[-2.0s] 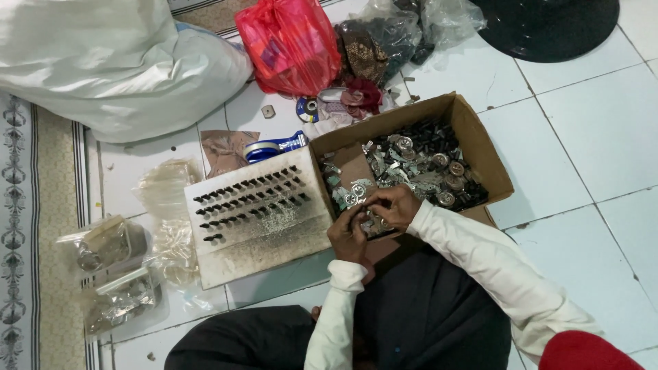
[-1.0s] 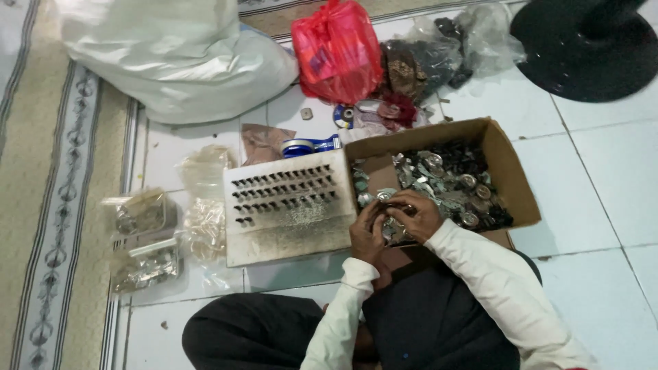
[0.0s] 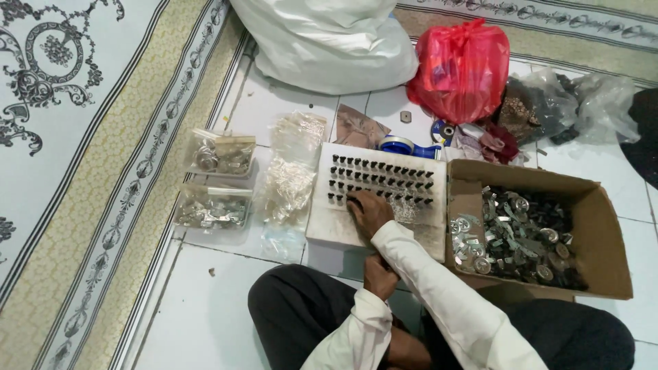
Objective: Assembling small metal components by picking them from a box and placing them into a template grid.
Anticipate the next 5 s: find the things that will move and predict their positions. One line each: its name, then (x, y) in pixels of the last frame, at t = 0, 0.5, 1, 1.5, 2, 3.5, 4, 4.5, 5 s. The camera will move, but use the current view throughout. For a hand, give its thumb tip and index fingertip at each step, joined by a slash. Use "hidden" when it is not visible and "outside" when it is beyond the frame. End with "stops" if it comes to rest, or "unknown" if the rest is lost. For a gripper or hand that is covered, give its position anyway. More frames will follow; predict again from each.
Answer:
left hand: (393, 265)/(396, 270) (395, 264)/(395, 269) (404, 262)/(405, 251) (464, 274)/(469, 261) (470, 244)/(468, 239) (475, 241)/(472, 241) (471, 243)/(468, 240) (471, 241)/(469, 240) (486, 233)/(486, 216)
right hand: (349, 202)/(347, 194) (349, 207)/(348, 193) (421, 227)/(424, 212) (507, 247)/(488, 237) (472, 244)/(478, 241) (497, 236)/(517, 243) (527, 221)/(530, 215) (541, 203)/(537, 191) (526, 200)/(522, 194)

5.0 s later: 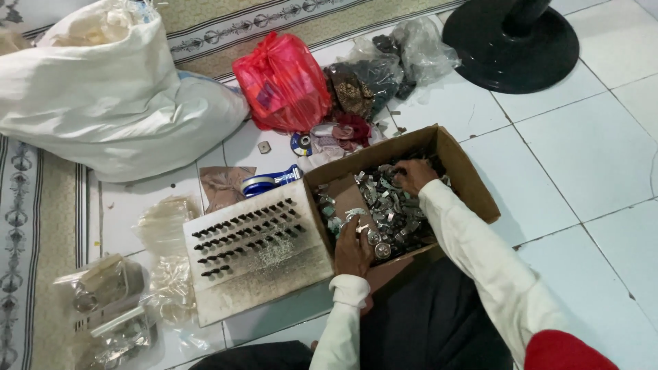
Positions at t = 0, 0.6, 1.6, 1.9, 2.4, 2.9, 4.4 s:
small black metal clip: hidden (370, 223) (365, 225) (365, 225) (366, 229) (368, 234) (246, 262)
left hand: (364, 232)/(358, 216) (357, 231)/(359, 226) (358, 231)/(361, 222) (363, 232)/(361, 222) (363, 233)/(362, 227) (369, 237)/(369, 231) (301, 298)/(305, 298)
right hand: (399, 173)/(395, 168) (374, 226)/(374, 216) (370, 226)/(368, 219) (370, 226)/(369, 220) (373, 230)/(369, 224) (378, 236)/(372, 234) (249, 266)/(241, 259)

